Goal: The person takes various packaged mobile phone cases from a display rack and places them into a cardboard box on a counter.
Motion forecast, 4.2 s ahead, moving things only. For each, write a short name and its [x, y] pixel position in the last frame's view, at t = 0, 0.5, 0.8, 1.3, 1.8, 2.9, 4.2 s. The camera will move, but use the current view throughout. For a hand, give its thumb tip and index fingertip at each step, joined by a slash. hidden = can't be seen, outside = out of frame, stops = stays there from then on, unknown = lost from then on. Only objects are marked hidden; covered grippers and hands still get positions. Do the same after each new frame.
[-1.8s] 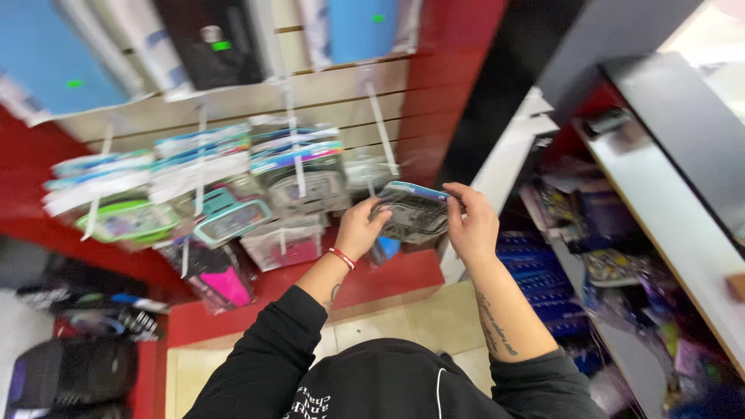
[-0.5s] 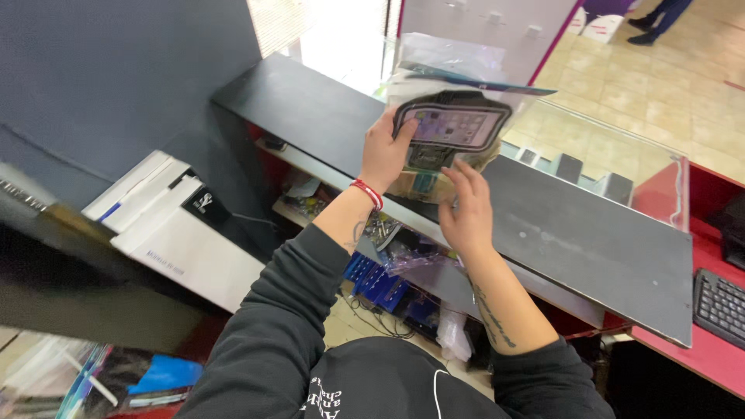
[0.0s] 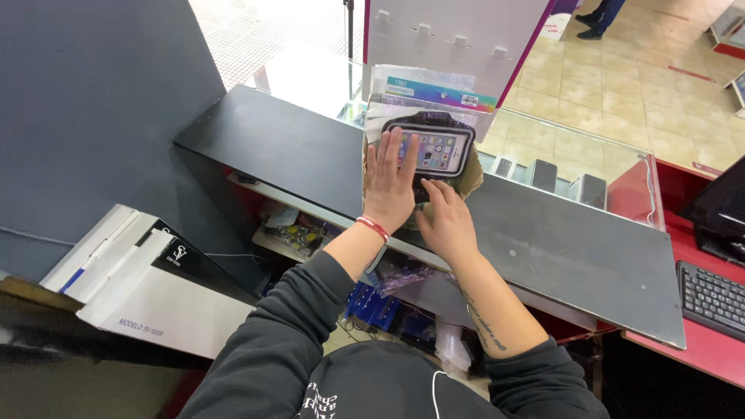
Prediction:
packaged black phone armband case: [428, 148] [425, 152] [421, 154] [430, 162] [429, 172] [423, 160] [423, 160]
left hand: [404, 168]/[418, 137] [406, 179]/[415, 147] [407, 184]/[414, 156] [420, 152]/[418, 95] [421, 169]/[420, 135] [295, 307]/[296, 296] outside
right hand: [419, 213]/[423, 180] [416, 214]/[421, 186] [415, 212]/[422, 189] [408, 207]/[422, 196] [409, 209]/[425, 206] [308, 299]/[303, 300] outside

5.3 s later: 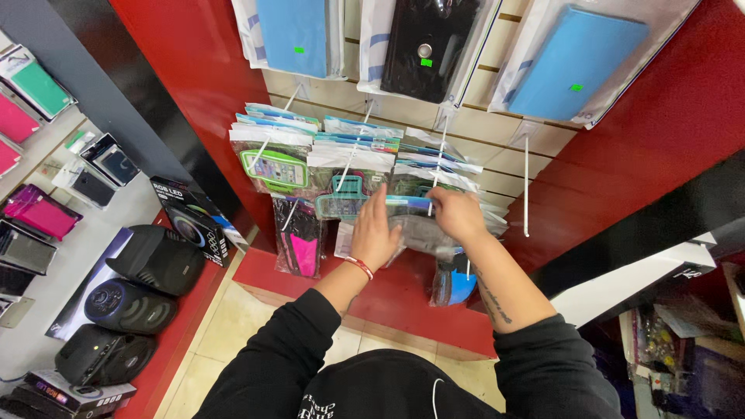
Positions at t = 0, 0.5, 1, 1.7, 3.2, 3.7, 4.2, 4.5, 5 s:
packaged grey phone armband case: [419, 229] [414, 237] [419, 241] [625, 340] outside outside outside outside outside
left hand: [398, 229]/[384, 184] [390, 233]/[392, 222] [393, 233]/[391, 223] [567, 302]/[571, 296] outside outside outside outside outside
right hand: [436, 202]/[429, 199] [433, 210]/[429, 206] [442, 222]/[439, 215] [691, 358]/[710, 342] outside outside outside outside outside

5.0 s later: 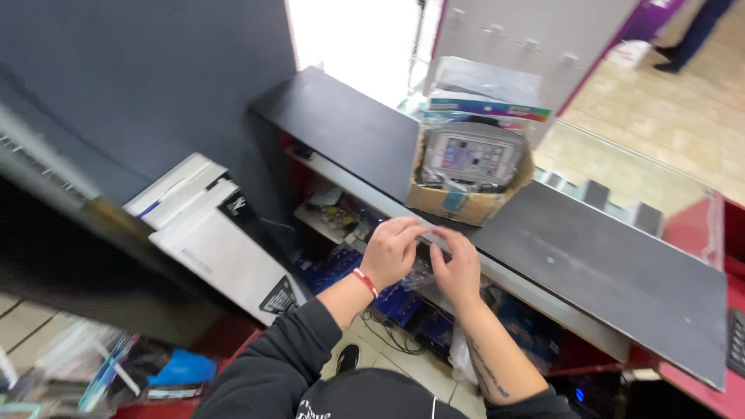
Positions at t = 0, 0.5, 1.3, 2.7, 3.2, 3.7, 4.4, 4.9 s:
packaged teal phone armband case: outside outside outside outside outside outside [271, 327] [416, 271]
left hand: [416, 239]/[428, 229] [279, 306]/[282, 306] outside outside outside outside [238, 344]/[239, 328] [387, 273]/[383, 259]
right hand: [432, 245]/[432, 230] [320, 293]/[312, 293] outside outside outside outside [286, 340]/[296, 304] [411, 317]/[410, 302]

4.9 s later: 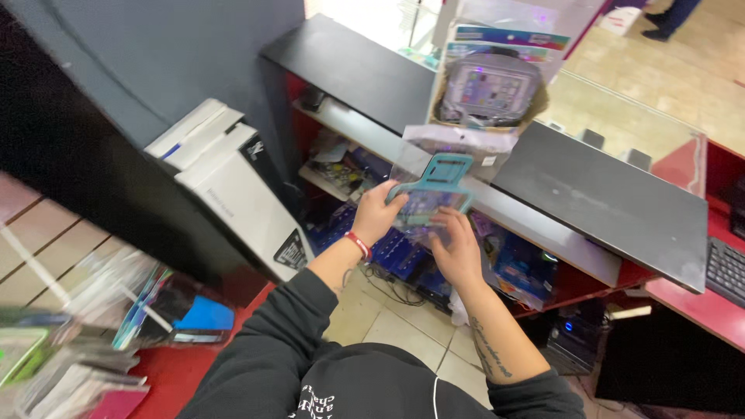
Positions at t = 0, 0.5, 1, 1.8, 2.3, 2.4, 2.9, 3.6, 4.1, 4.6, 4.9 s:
packaged teal phone armband case: [434, 196] [503, 90] [495, 86] [493, 83] [488, 90] [488, 91] [487, 88] [489, 86] hidden hidden hidden
packaged green phone armband case: [16, 354] [16, 354] [16, 354] [16, 354] [16, 354] [16, 354] [16, 354] [16, 354] [16, 354] [16, 354] outside
left hand: [408, 197]/[402, 186] [463, 95]/[468, 84] [458, 93]/[456, 72] [469, 102]/[463, 61] [466, 108]/[481, 83] [466, 109]/[481, 85] [459, 134]/[472, 106] [326, 205]/[334, 197] [107, 333]/[120, 326] outside outside
right hand: [431, 234]/[431, 221] [472, 146]/[478, 117] [473, 146]/[477, 115] [467, 133]/[475, 122] [465, 139]/[472, 130] [465, 146]/[472, 133] [470, 139]/[473, 120] [372, 191]/[362, 191] [185, 283]/[169, 289] [1, 375]/outside outside

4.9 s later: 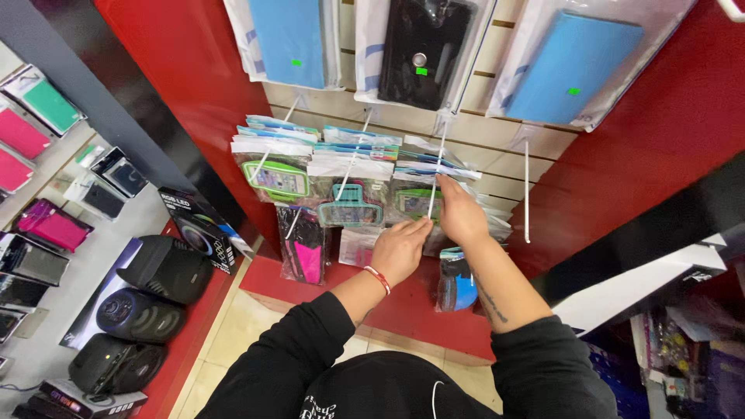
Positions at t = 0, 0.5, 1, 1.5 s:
packaged green phone armband case: [419, 203] [417, 208] [425, 254] [467, 276]
left hand: [421, 240]/[432, 225] [409, 234]/[427, 220] [398, 245]/[388, 224] [441, 282]/[437, 266]
right hand: [446, 202]/[437, 180] [438, 195]/[433, 191] [433, 227]/[426, 224] [508, 262]/[499, 254]

